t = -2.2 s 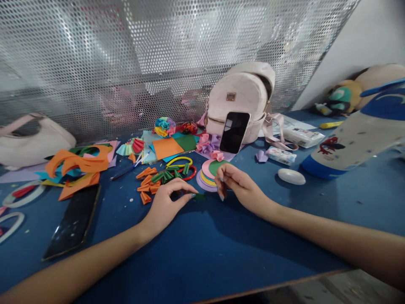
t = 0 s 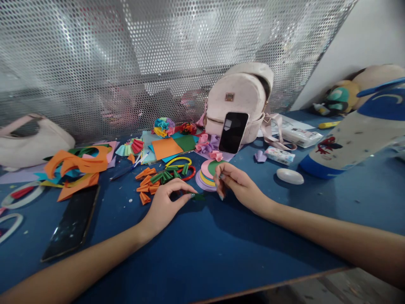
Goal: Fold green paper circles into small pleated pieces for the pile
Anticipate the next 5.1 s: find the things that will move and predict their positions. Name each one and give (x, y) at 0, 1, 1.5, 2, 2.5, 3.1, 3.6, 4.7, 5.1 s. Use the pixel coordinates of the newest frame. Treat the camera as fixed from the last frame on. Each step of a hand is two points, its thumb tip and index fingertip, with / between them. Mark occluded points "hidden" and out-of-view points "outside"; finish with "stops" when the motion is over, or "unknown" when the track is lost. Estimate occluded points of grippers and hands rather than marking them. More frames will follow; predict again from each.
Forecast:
thin metal needle tool: (221, 186) (219, 183) (219, 183) (218, 183) (218, 183) (218, 184) (218, 183) (207, 194) (208, 193)
right hand: (217, 173)/(219, 177) (215, 174)/(219, 179) (217, 172)/(220, 178) (216, 174)/(219, 179) (216, 173)/(219, 179) (215, 174)/(219, 179) (217, 174)/(219, 180) (211, 189)/(209, 191) (210, 189)/(208, 190)

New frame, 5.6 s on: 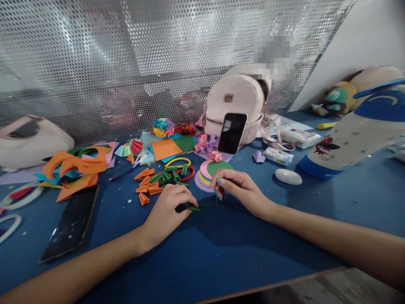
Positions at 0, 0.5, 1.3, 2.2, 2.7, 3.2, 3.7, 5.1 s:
green paper piece folded into a small cone: (195, 208) (200, 204) (202, 207) (197, 209) (198, 211) (196, 215) (199, 217) (202, 216)
thin metal needle tool: (217, 193) (210, 208) (203, 196) (201, 197) (200, 200) (200, 199) (201, 201) (200, 206)
left hand: (192, 206)/(197, 210) (196, 204)/(197, 208) (196, 201)/(202, 203) (193, 200)/(200, 201) (198, 202)/(199, 206) (194, 198)/(198, 208) (196, 204)/(195, 212) (199, 208)/(196, 216)
right hand: (217, 180)/(212, 189) (214, 191)/(212, 196) (205, 193)/(208, 197) (207, 192)/(203, 197) (208, 197)/(203, 201) (207, 194)/(202, 199) (207, 195)/(205, 199) (205, 202)/(203, 208)

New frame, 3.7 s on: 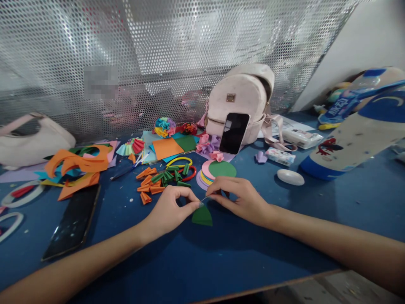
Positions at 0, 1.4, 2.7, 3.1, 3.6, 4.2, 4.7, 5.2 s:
green paper piece folded into a small cone: (202, 216) (205, 215) (208, 212) (204, 210) (206, 202) (206, 205) (209, 202) (207, 206)
thin metal needle tool: (204, 200) (203, 206) hidden hidden (216, 194) hidden hidden hidden
left hand: (199, 203)/(198, 211) (202, 208)/(199, 215) (201, 207)/(203, 216) (196, 209)/(195, 215) (201, 204)/(204, 203) (200, 202)/(199, 210) (201, 199)/(201, 207) (198, 205)/(195, 212)
right hand: (210, 194)/(208, 198) (208, 202)/(206, 207) (209, 201)/(209, 207) (211, 207)/(207, 212) (211, 194)/(212, 202) (214, 199)/(213, 204) (213, 192)/(210, 200) (213, 200)/(209, 205)

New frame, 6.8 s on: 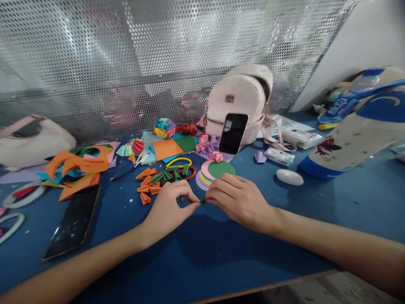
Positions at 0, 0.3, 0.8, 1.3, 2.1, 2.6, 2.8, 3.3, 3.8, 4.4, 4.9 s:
green paper piece folded into a small cone: (203, 201) (203, 205) (205, 210) (196, 201) (187, 188) (184, 185) stops
thin metal needle tool: hidden hidden hidden (229, 194) (229, 211) (232, 220) (234, 223) (240, 226) (242, 227) (242, 227) (222, 207)
green paper circle: (221, 170) (221, 170) (221, 170) (221, 170) (221, 170) (221, 170) (221, 170) (221, 170) (236, 171) (246, 170) (196, 180)
left hand: (197, 202)/(196, 208) (197, 205)/(195, 211) (206, 216)/(203, 208) (198, 204)/(198, 200) (185, 189)/(198, 185) (179, 171)/(188, 167) (205, 170)/(212, 163) (223, 176)/(216, 168) (231, 181)/(223, 160) (230, 175)/(228, 174) (198, 186)/(201, 192)
right hand: (209, 196)/(209, 199) (208, 202)/(209, 204) (206, 210)/(209, 212) (226, 165)/(230, 187) (211, 184)/(222, 202) (207, 202)/(220, 216) (207, 205)/(221, 218) (210, 208)/(225, 221) (211, 209)/(226, 223) (211, 209)/(225, 223) (216, 173)/(214, 173)

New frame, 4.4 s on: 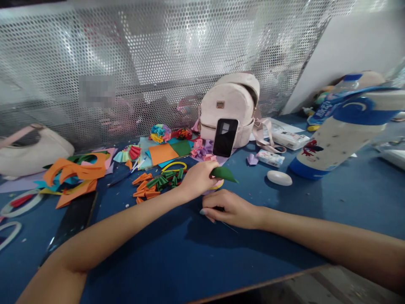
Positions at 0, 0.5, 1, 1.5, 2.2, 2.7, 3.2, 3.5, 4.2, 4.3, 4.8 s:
thin metal needle tool: (229, 227) (211, 209) (207, 206) hidden hidden hidden hidden hidden hidden hidden hidden
green paper circle: (223, 174) (172, 184) (183, 201) (188, 203) (193, 194) (193, 194) (192, 193) (199, 210) (191, 211) (188, 216) (191, 200)
left hand: (220, 178)/(219, 178) (188, 189)/(192, 196) (202, 212)/(216, 221) (199, 217)/(220, 225) (201, 197)/(209, 198) (200, 197)/(209, 199) (201, 196)/(209, 200) (209, 211)/(215, 220) (208, 208)/(216, 225) (208, 206)/(217, 226) (199, 196)/(206, 213)
right hand: (200, 211)/(214, 224) (205, 177)/(204, 177) (199, 197)/(208, 202) (199, 203)/(196, 196) (200, 192)/(212, 197) (200, 191)/(214, 197) (200, 191)/(214, 197) (198, 206)/(209, 207) (204, 188)/(223, 197) (202, 195)/(220, 203) (209, 179)/(226, 189)

